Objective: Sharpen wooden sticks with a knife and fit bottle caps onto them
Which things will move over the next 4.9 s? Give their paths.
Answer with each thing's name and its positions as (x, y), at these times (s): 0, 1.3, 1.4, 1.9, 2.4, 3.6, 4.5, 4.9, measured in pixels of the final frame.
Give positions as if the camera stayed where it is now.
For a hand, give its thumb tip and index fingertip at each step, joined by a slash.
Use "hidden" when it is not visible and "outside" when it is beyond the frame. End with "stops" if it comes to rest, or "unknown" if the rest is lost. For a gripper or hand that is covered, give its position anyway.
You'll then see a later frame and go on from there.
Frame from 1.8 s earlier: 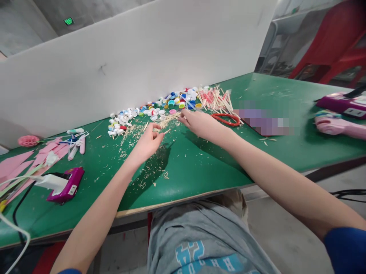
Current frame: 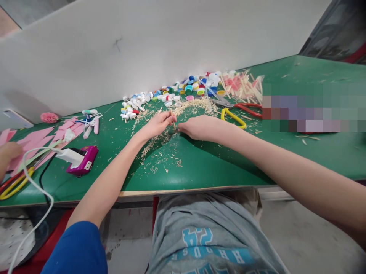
wooden stick: (173, 122) (171, 120) (172, 121) (173, 124) (174, 125) (179, 110) (171, 116) (171, 118)
red utility knife: hidden hidden hidden hidden hidden (201, 128) (196, 119) (195, 116)
left hand: (175, 118)/(175, 123) (172, 116)/(174, 123) (173, 116)/(174, 123) (174, 115)/(174, 124) (173, 114)/(174, 124) (175, 110)/(172, 115) (166, 119)/(166, 125) (163, 120)/(165, 126)
right hand: (181, 131)/(184, 132) (180, 129)/(184, 130) (179, 131)/(185, 132) (181, 131)/(181, 129) (180, 131)/(184, 133) (189, 119)/(190, 116) (196, 128)/(194, 127) (200, 124)/(193, 126)

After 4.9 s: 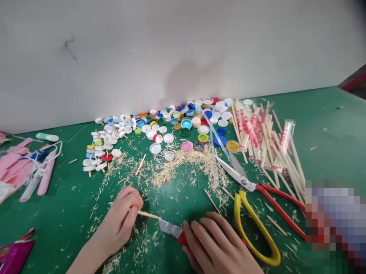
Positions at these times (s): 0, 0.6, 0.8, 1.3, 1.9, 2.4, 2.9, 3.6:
wooden stick: (146, 215) (144, 262) stops
red utility knife: (184, 237) (183, 242) (183, 240) (185, 240) (183, 240) (183, 240) (196, 232) (196, 232)
white bottle cap: hidden hidden hidden hidden (170, 126) (172, 224) outside (178, 250)
thin metal awl: (213, 203) (213, 203) (213, 203) (213, 203) (213, 203) (213, 203) (213, 203) (215, 222)
left hand: (135, 203)/(137, 215) (145, 208)/(146, 212) (143, 180)/(143, 181) (149, 135)/(156, 123) (171, 128)/(174, 124) (177, 243)/(184, 214) outside (183, 268)/(181, 235)
right hand: (194, 241)/(182, 225) (187, 249)/(186, 239) (186, 249)/(183, 237) (186, 252)/(184, 241) (186, 251)/(184, 240) (185, 256)/(184, 241) (214, 218)/(217, 216) (215, 243)/(210, 235)

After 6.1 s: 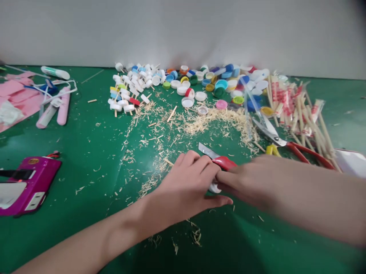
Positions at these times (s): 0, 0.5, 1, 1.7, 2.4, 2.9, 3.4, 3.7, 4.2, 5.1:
wooden stick: (170, 163) (170, 163) (170, 163) (215, 155) (239, 153) (228, 164) (205, 161) (200, 168) (203, 163) (201, 165)
white bottle cap: (214, 187) (183, 188) (171, 145) (179, 149) (188, 157) (187, 158) (189, 159) (194, 170) (193, 163) (197, 165)
left hand: (227, 197)/(212, 177) (201, 187)/(184, 202) (181, 149)/(176, 142) (187, 157)/(188, 140) (193, 168)/(198, 151) (194, 168)/(195, 154) (195, 171)/(198, 147) (200, 178)/(202, 158) (199, 180)/(201, 154) (202, 173)/(208, 161)

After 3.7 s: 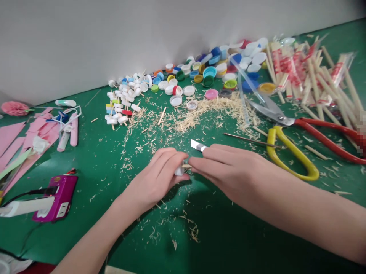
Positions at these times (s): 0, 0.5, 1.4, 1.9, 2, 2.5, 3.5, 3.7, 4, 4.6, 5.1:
wooden stick: (188, 167) (188, 161) (188, 164) (183, 168) (182, 169) (178, 173) (183, 148) (183, 148) (178, 140) (174, 137) (201, 143)
white bottle cap: (179, 170) (176, 163) (181, 165) (186, 163) (187, 164) (180, 173) (172, 153) (174, 154) (171, 150) (169, 146) (186, 160)
scissors with red and yellow handles: (287, 126) (287, 126) (287, 126) (287, 126) (287, 126) (287, 126) (287, 126) (289, 127) (323, 104) (273, 140) (248, 169)
left hand: (187, 177)/(185, 157) (183, 179)/(182, 154) (187, 172)/(191, 159) (193, 172)/(197, 157) (193, 172)/(196, 157) (183, 176)/(187, 170) (177, 158)/(173, 143) (178, 159)/(174, 146) (176, 153)/(174, 144) (175, 149)/(168, 141) (192, 164)/(185, 155)
right hand: (209, 170)/(197, 176) (208, 165)/(193, 167) (198, 164)/(190, 172) (197, 167)/(190, 174) (197, 167)/(190, 173) (202, 174)/(194, 178) (335, 151)/(289, 144) (326, 148)/(287, 143) (323, 124)/(334, 115) (268, 172)/(271, 139) (251, 195)/(241, 162)

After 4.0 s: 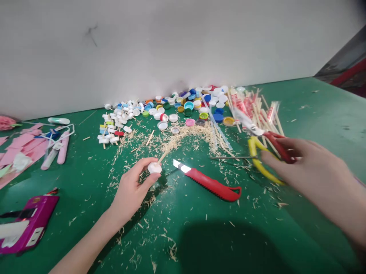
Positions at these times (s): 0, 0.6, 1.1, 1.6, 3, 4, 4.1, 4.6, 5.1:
wooden stick: (161, 159) (156, 157) (176, 162) (176, 162) (186, 178) (171, 174) (166, 170) hidden hidden
white bottle cap: (154, 167) (152, 165) (164, 177) (165, 177) (171, 189) hidden hidden hidden hidden
scissors with red and yellow handles: (259, 135) (230, 161) (212, 184) (211, 185) (210, 196) (201, 185) (194, 182) (190, 180) (191, 179)
left hand: (158, 170)/(157, 162) (156, 167)/(152, 160) (168, 179)/(165, 172) (168, 178)/(168, 171) (171, 184)/(183, 188) (195, 186)/(167, 176) (191, 184)/(164, 173) (173, 166)/(160, 176) (176, 167)/(166, 172)
right hand: (258, 150)/(267, 143) (227, 186)/(231, 160) (213, 205)/(209, 178) (210, 212)/(209, 181) (200, 210)/(216, 201) (202, 189)/(215, 185) (195, 189)/(211, 183) (191, 186)/(202, 178) (195, 185)/(205, 177)

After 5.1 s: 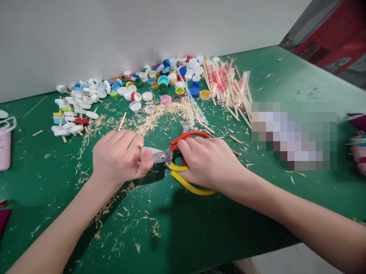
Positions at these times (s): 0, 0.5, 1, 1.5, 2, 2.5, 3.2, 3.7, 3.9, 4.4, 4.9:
wooden stick: hidden hidden (143, 141) (161, 113) (159, 116) (158, 121) (143, 141) (139, 154) (142, 152) (141, 149) hidden
white bottle cap: hidden hidden hidden (144, 124) (147, 132) (146, 139) hidden hidden hidden hidden hidden
scissors with red and yellow handles: (170, 157) (168, 158) (170, 156) (185, 138) (184, 139) (184, 144) (179, 149) (173, 158) (173, 158) (173, 155) (174, 159)
left hand: (149, 147)/(139, 154) (162, 154)/(142, 154) (153, 145)/(139, 147) (144, 128)/(148, 126) (145, 122)/(143, 139) (151, 128)/(144, 147) (164, 158)/(138, 139) (162, 160)/(136, 157) (157, 154)/(137, 157) (160, 147)/(144, 148) (151, 139)/(140, 153)
right hand: (174, 162)/(183, 153) (171, 162)/(182, 154) (171, 160)/(185, 153) (173, 147)/(193, 146) (171, 154)/(193, 146) (173, 155)/(190, 149) (181, 151)/(194, 146) (183, 158)/(188, 155) (182, 159)/(189, 156) (183, 156)/(189, 156) (183, 161)/(190, 159)

